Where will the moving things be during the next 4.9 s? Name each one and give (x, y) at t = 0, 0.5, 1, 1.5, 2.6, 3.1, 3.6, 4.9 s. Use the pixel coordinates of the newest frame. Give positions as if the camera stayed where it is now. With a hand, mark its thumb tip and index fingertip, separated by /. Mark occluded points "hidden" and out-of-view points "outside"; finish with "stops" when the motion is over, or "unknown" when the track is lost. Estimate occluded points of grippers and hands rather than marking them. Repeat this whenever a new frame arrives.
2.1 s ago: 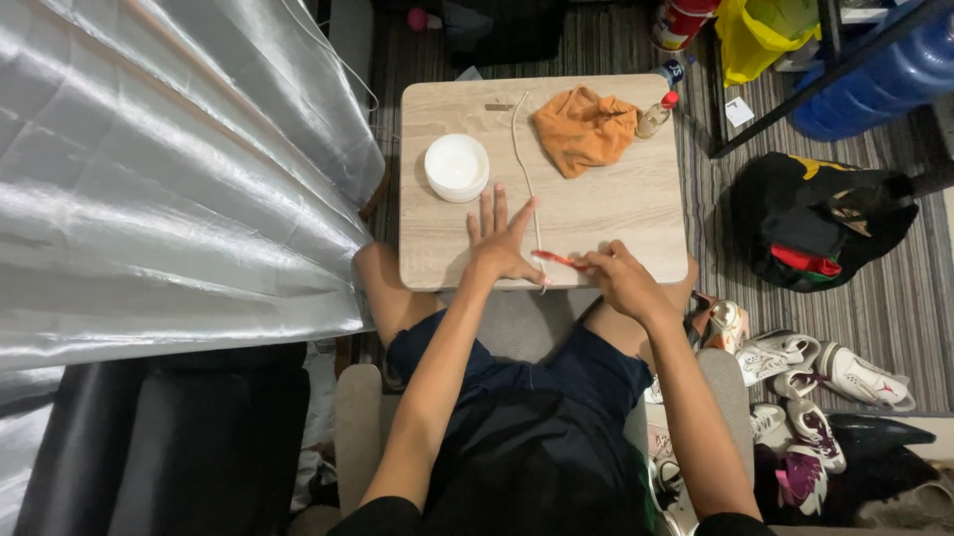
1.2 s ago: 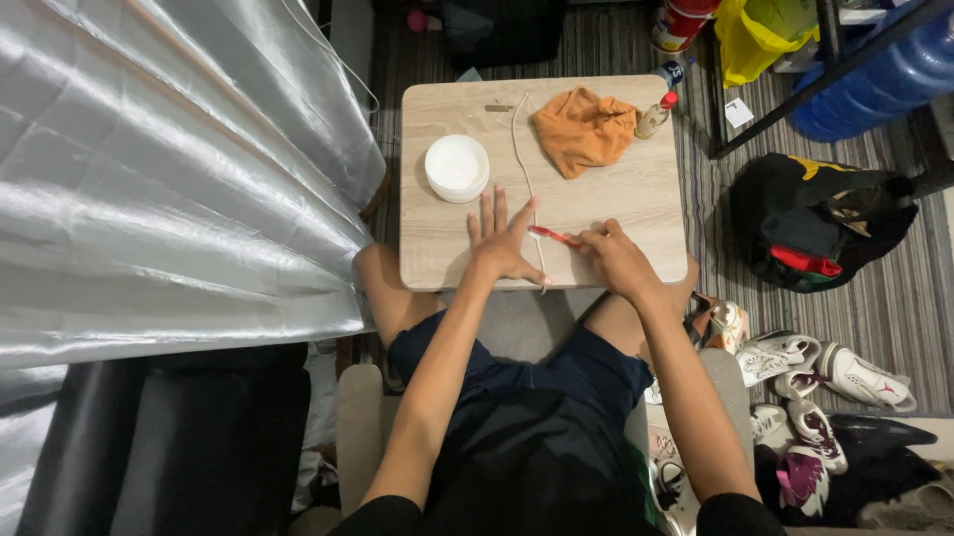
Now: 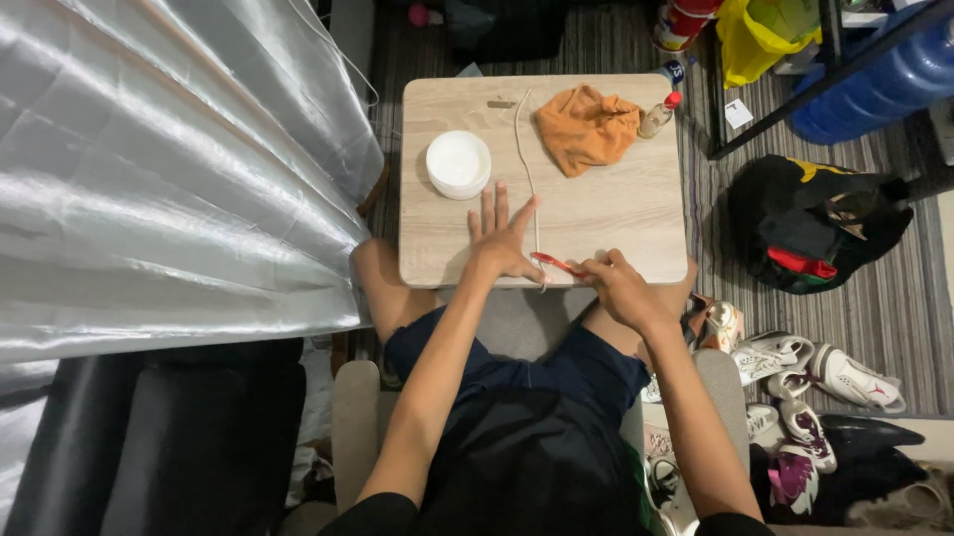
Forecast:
red toothbrush: (566, 266) (564, 243) (563, 229) (568, 267) (559, 272) (562, 275) stops
left hand: (545, 285)/(534, 196) (545, 285)/(533, 196) (547, 285)/(534, 196) (547, 284)/(534, 197) (537, 266)/(542, 226) (541, 269)/(546, 226) (544, 276)/(546, 218) (546, 273)/(544, 211)
right hand: (589, 279)/(576, 274) (589, 257)/(575, 254) (590, 242)/(576, 237) (592, 282)/(580, 273) (572, 290)/(568, 281) (571, 292)/(567, 280) (579, 301)/(570, 278) (581, 300)/(566, 270)

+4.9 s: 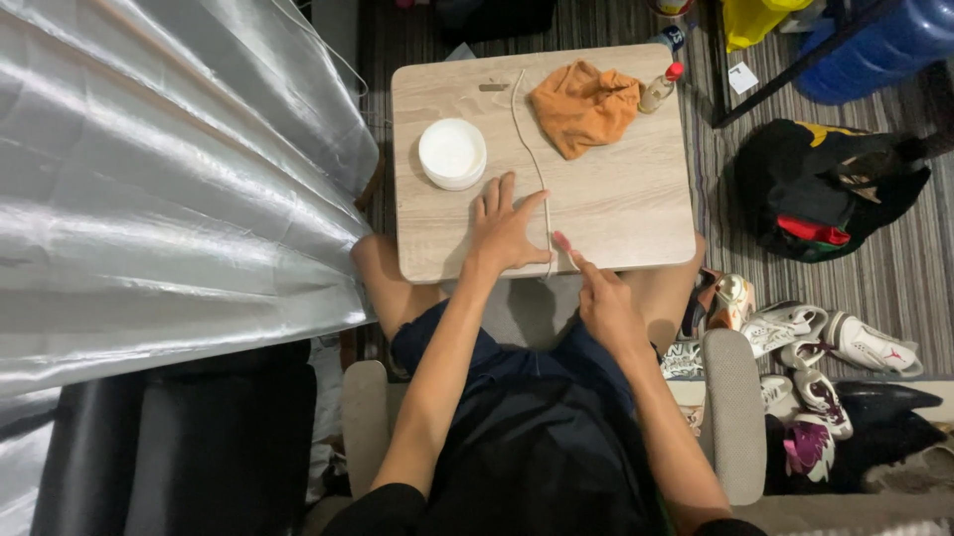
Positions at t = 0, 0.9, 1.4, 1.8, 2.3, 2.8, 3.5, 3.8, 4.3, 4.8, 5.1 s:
red toothbrush: (572, 259) (564, 248) (566, 247) (566, 239) (570, 256) (564, 227) (565, 225) (573, 249) (571, 228) (574, 231) (576, 257)
right hand: (588, 287)/(570, 257) (578, 273)/(566, 247) (578, 272)/(567, 249) (574, 259)/(566, 241) (582, 281)/(571, 258) (574, 249)/(564, 226) (571, 249)/(562, 224) (580, 275)/(573, 250) (588, 251)/(576, 239) (596, 248)/(578, 238) (592, 264)/(572, 257)

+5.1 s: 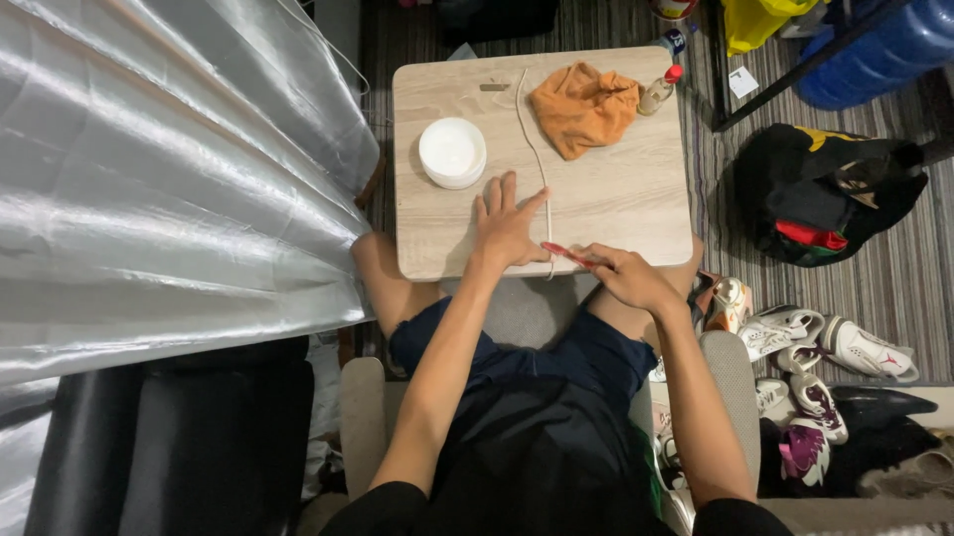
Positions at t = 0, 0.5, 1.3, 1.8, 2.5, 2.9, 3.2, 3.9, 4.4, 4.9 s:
red toothbrush: (574, 258) (576, 236) (578, 241) (579, 263) (578, 260) (573, 237) (575, 251) (574, 248) (574, 236) (572, 228)
right hand: (590, 264)/(569, 258) (590, 249)/(575, 240) (588, 255)/(573, 245) (589, 267)/(569, 262) (590, 265)/(570, 259) (586, 250)/(571, 242) (594, 260)/(578, 246) (590, 261)/(572, 251) (589, 252)/(572, 242) (587, 246)/(572, 232)

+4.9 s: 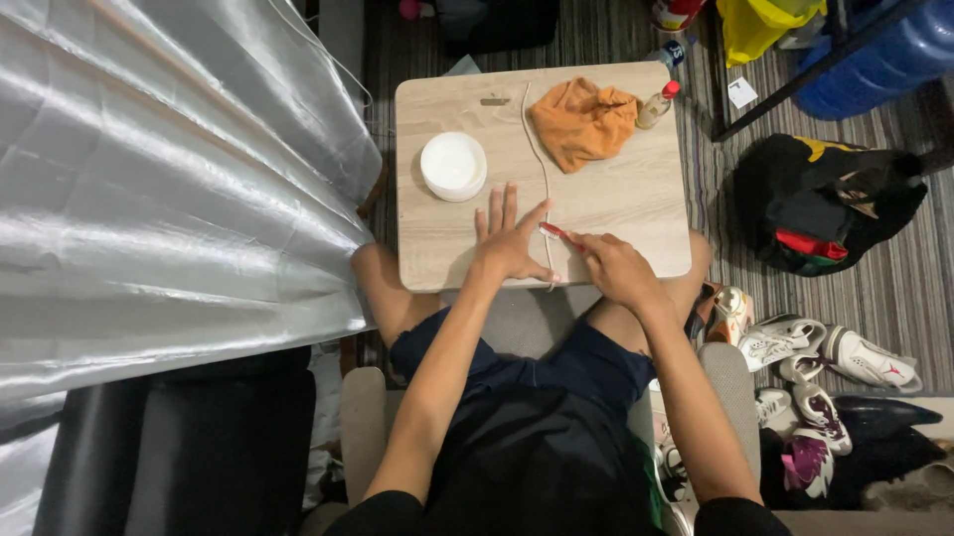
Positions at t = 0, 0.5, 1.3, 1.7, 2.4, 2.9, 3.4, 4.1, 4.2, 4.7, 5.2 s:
red toothbrush: (572, 240) (566, 259) (572, 238) (574, 243) (570, 241) (573, 265) (573, 246) (576, 239) (577, 253) (577, 226) (580, 250)
left hand: (556, 283)/(548, 200) (557, 284)/(548, 200) (557, 264)/(551, 210) (549, 273)/(556, 219) (551, 272)/(557, 215) (551, 274)/(550, 206) stops
right hand: (588, 257)/(572, 243) (582, 274)/(570, 262) (584, 260)/(573, 243) (582, 261)/(575, 244) (583, 260)/(573, 247) (590, 278)/(576, 268) (591, 266)/(577, 254) (591, 256)/(582, 250) (594, 269)/(584, 262) (591, 242)/(574, 231) (606, 262)/(581, 252)

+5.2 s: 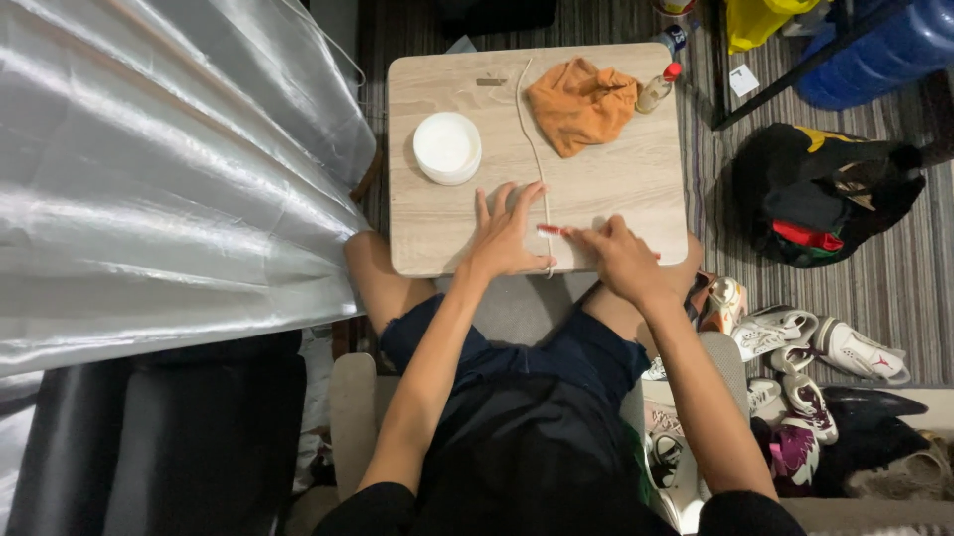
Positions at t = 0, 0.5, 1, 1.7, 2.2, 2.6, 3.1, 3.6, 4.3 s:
red toothbrush: (574, 235) (572, 248) (574, 220) (571, 218) (573, 239) (572, 230) (573, 215) (576, 244) (578, 241)
right hand: (599, 249)/(574, 237) (604, 261)/(580, 257) (601, 238)/(571, 228) (588, 234)/(568, 222) (602, 256)/(574, 242) (600, 251)/(570, 234) (594, 232)/(569, 220) (603, 262)/(576, 248) (606, 260)/(577, 241)

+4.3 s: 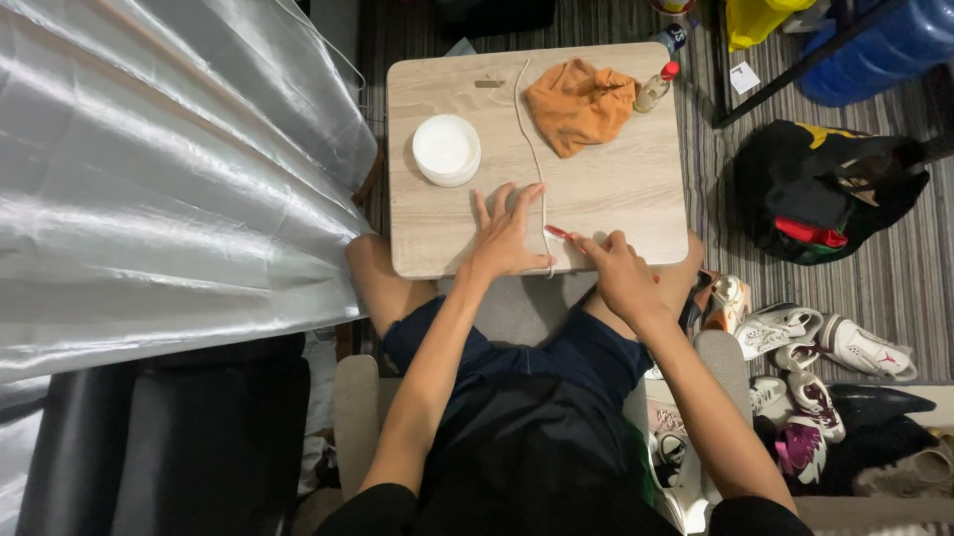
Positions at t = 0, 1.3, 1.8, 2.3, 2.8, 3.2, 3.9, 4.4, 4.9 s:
red toothbrush: (578, 243) (572, 229) (558, 220) (559, 240) (560, 248) (558, 255) (563, 253) (565, 253) (622, 199)
right hand: (607, 261)/(577, 242) (598, 256)/(569, 228) (580, 257)/(564, 219) (575, 278)/(561, 234) (577, 283)/(561, 242) (576, 291)/(561, 252) (578, 291)/(565, 251) (588, 290)/(569, 252) (625, 221)/(632, 198)

